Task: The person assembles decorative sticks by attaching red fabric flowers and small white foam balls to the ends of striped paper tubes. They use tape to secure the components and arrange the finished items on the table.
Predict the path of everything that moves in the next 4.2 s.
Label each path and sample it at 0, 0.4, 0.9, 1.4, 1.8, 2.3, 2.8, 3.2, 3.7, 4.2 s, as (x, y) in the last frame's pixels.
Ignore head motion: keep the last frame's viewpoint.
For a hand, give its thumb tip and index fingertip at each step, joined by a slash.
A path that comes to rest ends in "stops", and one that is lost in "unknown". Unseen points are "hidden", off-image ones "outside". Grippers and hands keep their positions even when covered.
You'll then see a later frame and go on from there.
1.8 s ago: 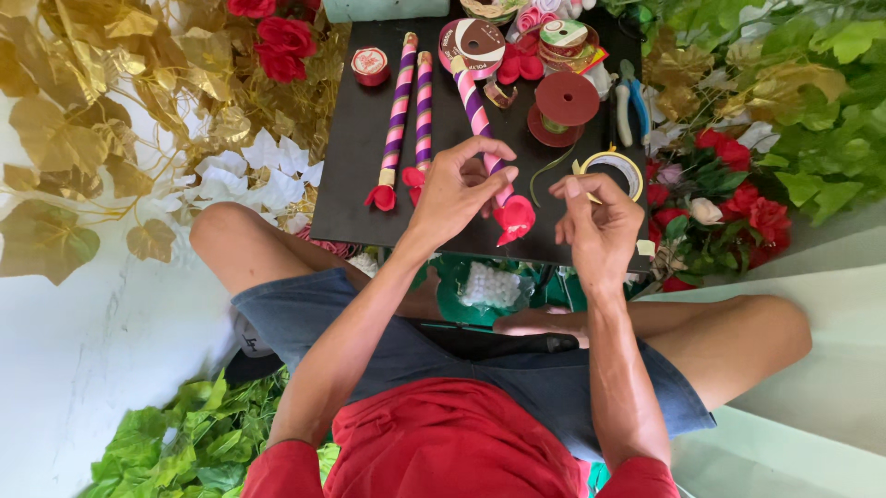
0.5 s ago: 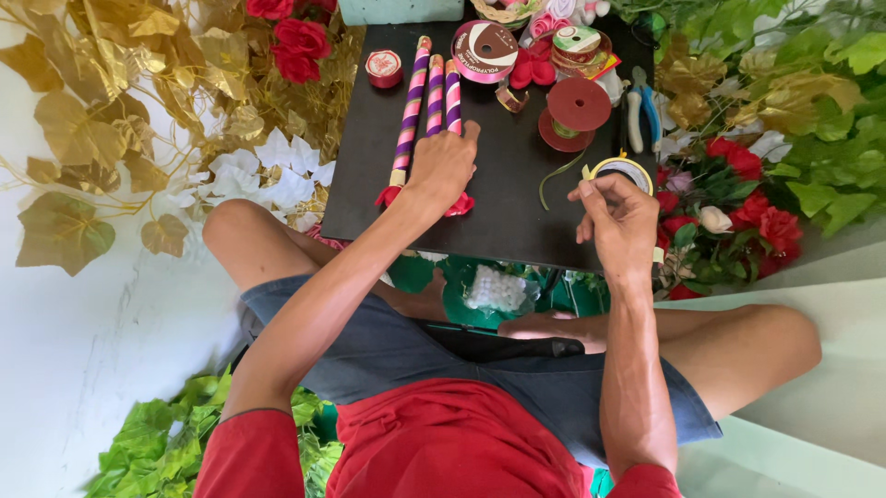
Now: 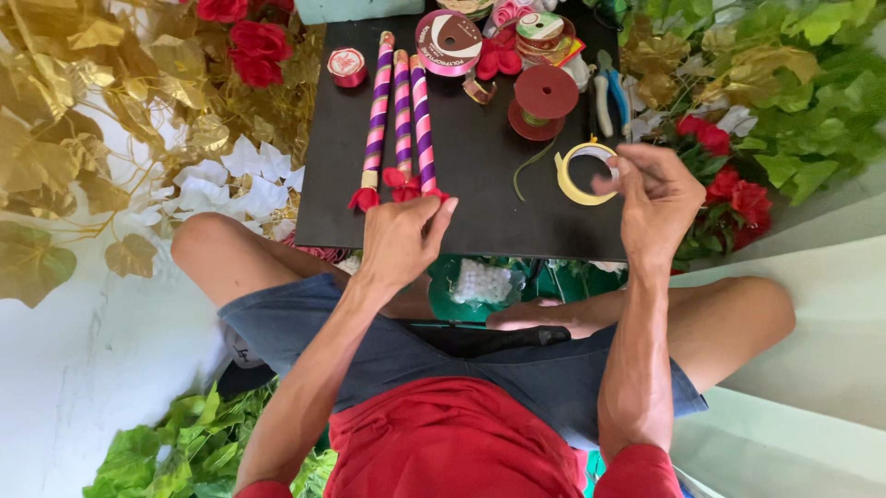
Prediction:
yellow tape roll: (588, 173) (591, 170) (550, 161) (540, 186) (535, 177) (541, 80) (540, 80) (675, 9) (647, 32) (597, 19)
dark red spool of green ribbon: (541, 101) (541, 101) (541, 101) (541, 101) (541, 101) (541, 101) (530, 110) (648, 44) (634, 58) (589, 41)
black and yellow craft knife: (590, 111) (590, 111) (590, 111) (590, 111) (590, 111) (590, 111) (590, 111) (590, 111) (584, 111) (555, 106)
blue and white handled pliers: (611, 94) (611, 94) (611, 94) (611, 94) (611, 94) (611, 94) (611, 94) (611, 94) (606, 94) (587, 93)
left hand: (453, 206)/(430, 233) (482, 231)/(499, 220) (557, 197)/(550, 169) (554, 206)/(544, 180) (517, 174)/(528, 180) (496, 184)/(504, 193) (488, 186)/(494, 192) (506, 197)/(507, 200) (595, 172)/(604, 148) (576, 164)/(564, 128)
right hand: (614, 159)/(615, 148) (561, 185)/(579, 169) (560, 177)/(561, 175) (557, 170)/(555, 206) (542, 183)/(540, 193) (530, 116)/(546, 99) (522, 103)/(558, 87) (653, 37)/(690, 23) (634, 63)/(661, 36) (582, 47)/(608, 24)

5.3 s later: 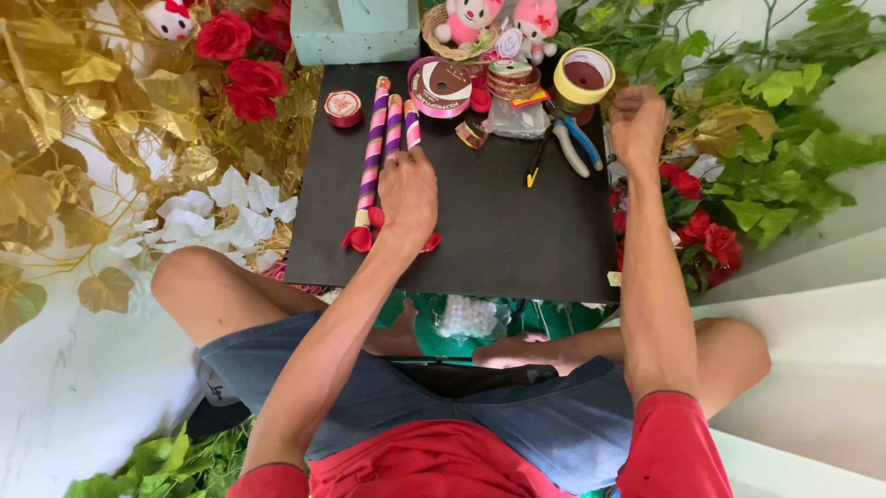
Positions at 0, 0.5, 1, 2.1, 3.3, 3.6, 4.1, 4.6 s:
pink and purple striped tube with red flower: (417, 173) (438, 192) (490, 224) (476, 263) (460, 260) stops
yellow tape roll: (584, 75) (584, 75) (584, 75) (584, 75) (511, 164) stops
dark red spool of green ribbon: (574, 97) (574, 97) (574, 97) (574, 97) (574, 97) (574, 86) (592, 89) (607, 80)
left hand: (411, 175)/(413, 163) (442, 189)/(436, 161) (501, 234)/(495, 203) (498, 260)/(484, 259) (477, 245)/(489, 247) (474, 240)/(488, 249) (476, 240)/(490, 249) (469, 240)/(483, 251)
right hand: (639, 91)/(624, 96) (624, 108)/(632, 88) (546, 226)/(528, 226) (589, 98)/(605, 71) (597, 102)/(611, 78) (553, 101)/(583, 73) (571, 102)/(603, 74) (576, 92)/(621, 68)

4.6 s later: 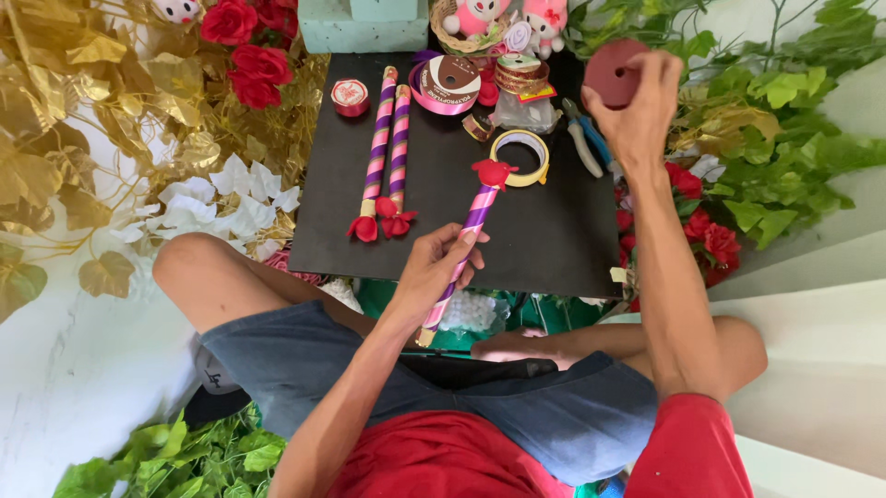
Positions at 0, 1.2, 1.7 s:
pink and purple striped tube with red flower: (461, 250) (479, 257) (481, 260)
dark red spool of green ribbon: (616, 76) (538, 233) (538, 233)
left hand: (475, 231)/(488, 243) (496, 259)/(500, 254) (495, 268)/(500, 260)
right hand: (585, 87)/(630, 64) (528, 228)/(543, 176) (543, 197)/(544, 197)

